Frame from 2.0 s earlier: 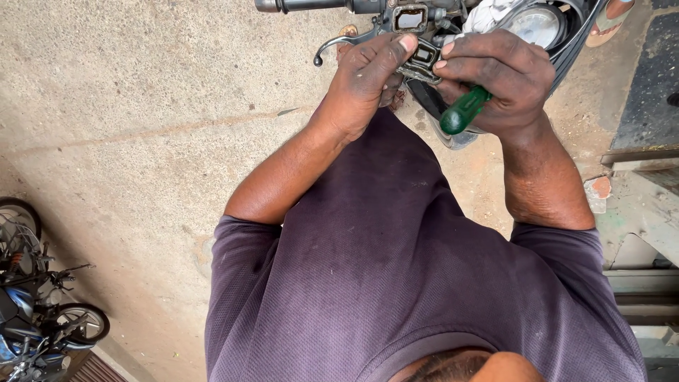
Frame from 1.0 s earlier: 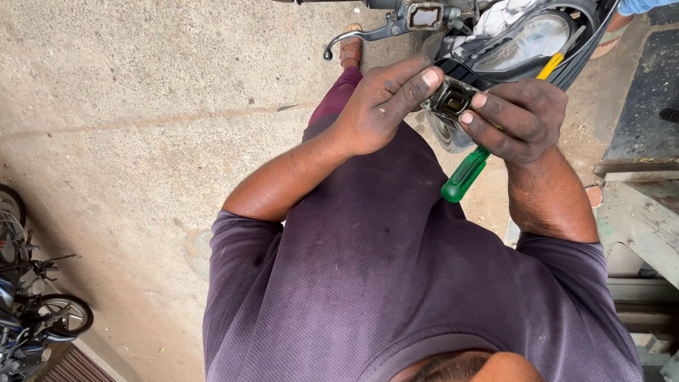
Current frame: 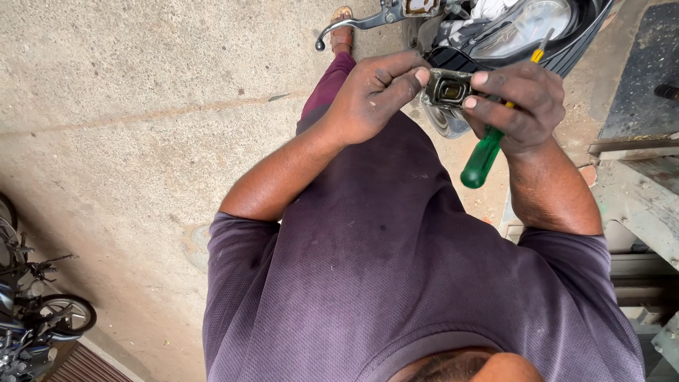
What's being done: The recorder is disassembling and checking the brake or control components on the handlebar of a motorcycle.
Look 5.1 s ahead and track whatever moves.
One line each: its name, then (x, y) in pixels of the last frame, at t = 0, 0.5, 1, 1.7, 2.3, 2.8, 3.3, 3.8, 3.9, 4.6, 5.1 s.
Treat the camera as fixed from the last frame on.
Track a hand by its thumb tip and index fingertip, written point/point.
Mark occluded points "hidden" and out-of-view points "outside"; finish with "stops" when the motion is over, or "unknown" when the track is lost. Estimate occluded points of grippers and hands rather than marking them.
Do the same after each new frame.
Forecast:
green and yellow screwdriver: (506, 111) (522, 67) (515, 27) (497, 42) (501, 39) (497, 47) (491, 58) stops
brake fluid reservoir cap: (450, 90) (464, 44) (457, 29) (450, 37) (453, 38) (452, 41) (445, 45) (448, 55) stops
left hand: (424, 73)/(429, 85) (435, 65)/(435, 52) (437, 55)/(434, 50) (430, 51)/(426, 49) (434, 54)/(428, 57) (437, 55)/(428, 55) (436, 57)/(416, 53) (440, 63)/(427, 61) (441, 62)/(427, 59) (445, 67)/(421, 61) (444, 72)/(419, 62)
right hand: (453, 98)/(463, 103) (475, 58)/(486, 34) (480, 31)/(483, 17) (476, 42)/(483, 32) (478, 39)/(486, 21) (481, 49)/(490, 29) (474, 56)/(487, 42) (471, 67)/(480, 39) (469, 71)/(474, 43) (463, 74)/(467, 52) (468, 60)/(480, 37)

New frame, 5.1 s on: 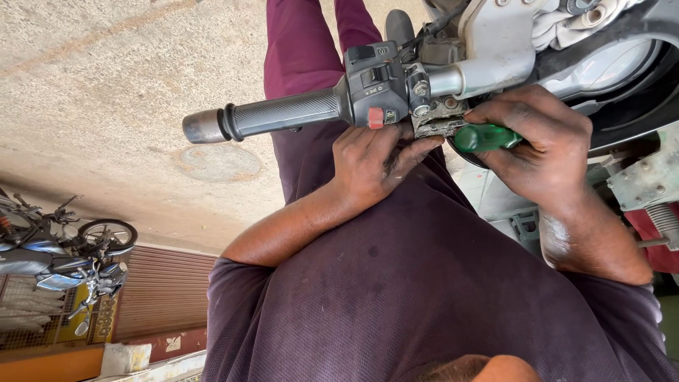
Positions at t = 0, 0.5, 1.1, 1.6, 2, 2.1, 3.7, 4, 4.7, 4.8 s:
green and yellow screwdriver: (492, 138) (523, 107) (499, 93) (543, 90) (645, 132) (643, 149) (640, 150) (624, 146) (596, 139) (588, 194)
brake fluid reservoir cap: (439, 127) (438, 123) (447, 116) (487, 121) hidden hidden hidden hidden (456, 183) (456, 183)
motorcycle handlebar: (376, 93) (376, 93) (376, 93) (376, 93) (301, 105) (292, 104) hidden hidden hidden (410, 121)
left hand: (437, 147)/(406, 135) (429, 139)/(403, 128) (435, 121)/(418, 132) (462, 106)/(435, 126) (386, 60)/(375, 56) (382, 56)/(363, 54) unknown
right hand: (464, 130)/(478, 110) (459, 119)/(487, 103) (456, 102)/(478, 91) (504, 89)/(510, 88) outside/(643, 138) (678, 144)/(641, 139) (578, 124)/(581, 130) unknown

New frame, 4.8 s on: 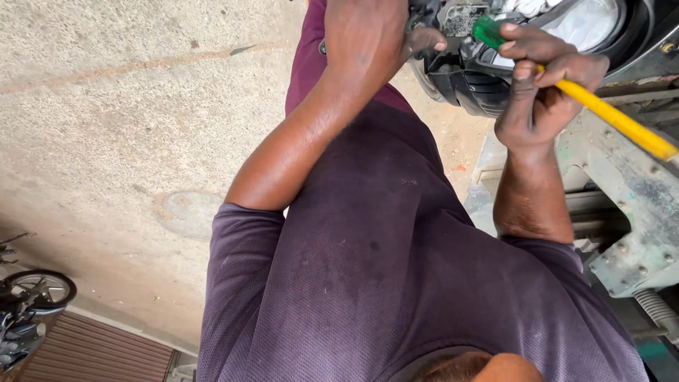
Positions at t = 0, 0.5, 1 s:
green and yellow screwdriver: (578, 93) (563, 139) (559, 143)
left hand: (444, 40)/(398, 3) (442, 68)/outside (446, 79)/outside
right hand: (525, 58)/(547, 68) (516, 116)/(536, 118) (530, 125)/(547, 133)

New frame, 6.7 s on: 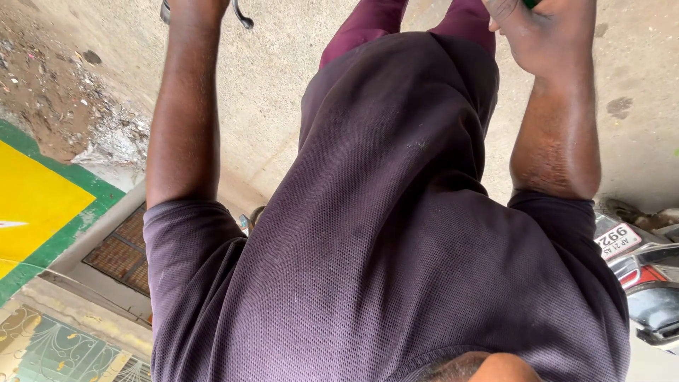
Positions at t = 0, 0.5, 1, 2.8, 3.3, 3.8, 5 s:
green and yellow screwdriver: (529, 3) (496, 0) outside outside outside outside outside
right hand: outside/(492, 8) (483, 24)/(492, 14) outside outside outside outside outside

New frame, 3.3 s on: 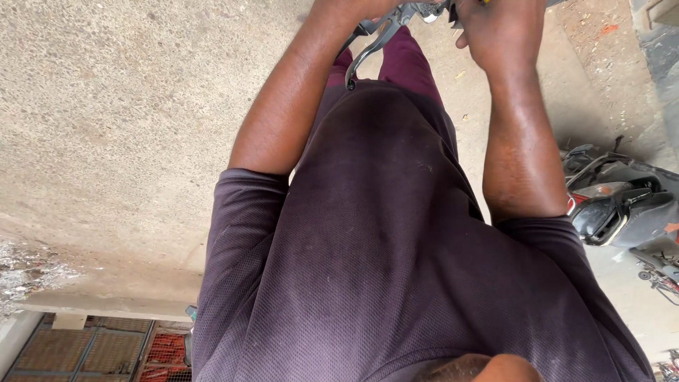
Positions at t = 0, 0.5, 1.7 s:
green and yellow screwdriver: (486, 2) outside (417, 9)
motorcycle handlebar: (387, 17) hidden (306, 21)
right hand: outside outside (398, 32)/(405, 25)

